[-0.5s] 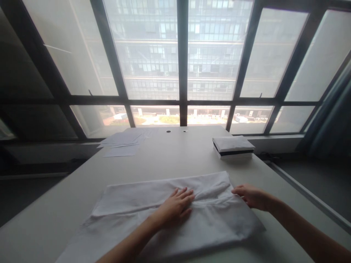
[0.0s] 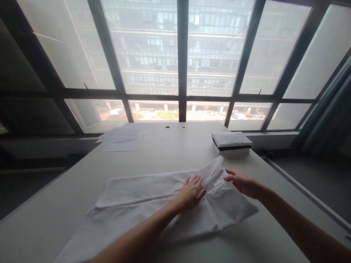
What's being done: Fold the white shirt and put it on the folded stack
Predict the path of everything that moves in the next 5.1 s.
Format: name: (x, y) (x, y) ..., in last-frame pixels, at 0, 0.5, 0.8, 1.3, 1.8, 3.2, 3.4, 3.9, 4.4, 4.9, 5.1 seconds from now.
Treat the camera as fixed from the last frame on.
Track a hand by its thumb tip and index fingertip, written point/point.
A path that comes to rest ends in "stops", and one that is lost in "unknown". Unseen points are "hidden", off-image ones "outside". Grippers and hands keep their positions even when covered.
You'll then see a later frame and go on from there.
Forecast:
white shirt: (162, 206) (156, 209) (155, 209) (152, 210) (152, 208) (151, 210) (147, 207) (151, 207) stops

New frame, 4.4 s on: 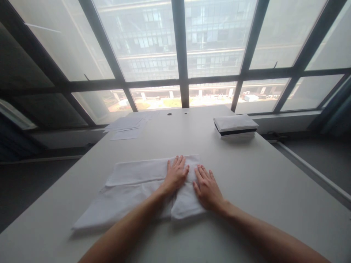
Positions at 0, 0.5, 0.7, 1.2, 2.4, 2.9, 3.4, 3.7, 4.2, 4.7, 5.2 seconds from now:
left hand: (188, 167)/(187, 159) (188, 167)/(187, 159) (188, 167)/(187, 159) (188, 167)/(187, 159) (173, 162)/(174, 151) (181, 164)/(188, 158) (181, 186)/(174, 192) (180, 190)/(179, 189) (177, 193)/(176, 195) (176, 192)/(178, 191) (175, 182)/(178, 180)
right hand: (195, 183)/(194, 169) (209, 169)/(202, 161) (204, 169)/(199, 162) (200, 170)/(198, 162) (199, 171)/(195, 165) (196, 180)/(188, 173) (194, 191)/(187, 181) (192, 190)/(187, 180) (178, 191)/(180, 191) (179, 191)/(181, 192) (180, 184)/(181, 189)

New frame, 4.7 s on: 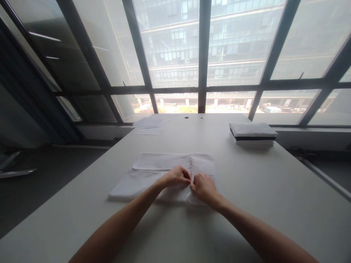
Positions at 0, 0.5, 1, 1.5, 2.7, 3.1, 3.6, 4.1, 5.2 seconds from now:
white shirt: (168, 175) (168, 176) (170, 176) (170, 176) (170, 176) (170, 176) (177, 176) (177, 175) (192, 173)
left hand: (190, 183)/(191, 183) (189, 173)/(191, 174) (201, 190)/(201, 173) (201, 189)/(202, 173) (179, 167)/(180, 157) (160, 167)/(160, 159) (140, 168)/(135, 173) (143, 167)/(141, 169) (190, 166)/(188, 163)
right hand: (192, 182)/(194, 184) (194, 176)/(194, 181) (202, 167)/(201, 160) (205, 159)/(206, 153) (197, 181)/(198, 168) (191, 187)/(189, 173) (203, 183)/(198, 171) stops

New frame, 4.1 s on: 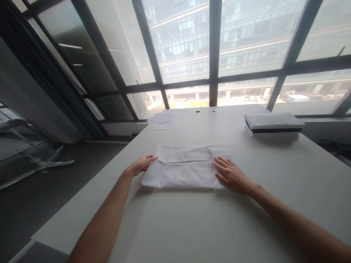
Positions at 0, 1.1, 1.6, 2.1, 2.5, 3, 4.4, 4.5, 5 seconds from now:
white shirt: (192, 166) (206, 165) stops
left hand: (160, 158)/(158, 160) (203, 158)/(202, 155) (192, 172)/(193, 161) (194, 178)/(201, 168) (199, 189)/(204, 174) (204, 183)/(205, 168) (207, 164)/(206, 156) stops

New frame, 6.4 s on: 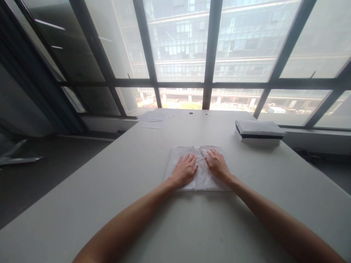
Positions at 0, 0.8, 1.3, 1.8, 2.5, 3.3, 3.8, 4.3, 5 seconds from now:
white shirt: (200, 168) (200, 168) (193, 167) (183, 168) (179, 167) (201, 171) (201, 171) (212, 173) (212, 174)
left hand: (197, 166)/(197, 158) (198, 168)/(198, 159) (190, 158)/(192, 152) (178, 143)/(188, 154) (177, 151)/(182, 155) (172, 148)/(174, 149) (203, 162)/(202, 154) (185, 156)/(187, 151) (190, 164)/(193, 161)
right hand: (207, 158)/(207, 152) (223, 162)/(220, 159) (200, 152)/(200, 151) (172, 150)/(175, 153) (187, 187)/(180, 176) (227, 169)/(216, 168) (204, 170)/(208, 158) (216, 170)/(210, 159) (207, 176)/(199, 167)

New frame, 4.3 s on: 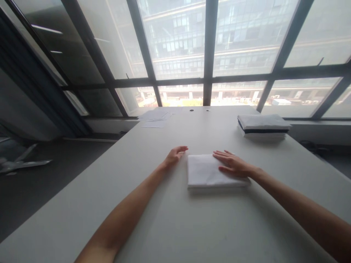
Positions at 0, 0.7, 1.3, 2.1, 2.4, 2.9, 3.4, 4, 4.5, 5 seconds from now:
white shirt: (215, 170) (215, 171) (216, 171) (216, 168) (216, 168) (216, 168) (214, 169) (221, 169) (245, 146) (267, 106)
left hand: (187, 154)/(189, 149) (192, 162)/(195, 159) (188, 156)/(195, 153) (199, 162)/(198, 154) (190, 155)/(193, 150) (196, 160)/(199, 153) (188, 168)/(190, 170) (198, 166)/(191, 155) (224, 149)/(217, 136) (250, 112)/(248, 107)
right hand: (219, 168)/(212, 157) (209, 174)/(201, 165) (204, 188)/(196, 174) (228, 158)/(231, 152) (245, 151)/(242, 149) (244, 154)/(240, 151) (249, 168)/(250, 169) (254, 172)/(249, 167) (280, 149)/(274, 142) (290, 109)/(289, 106)

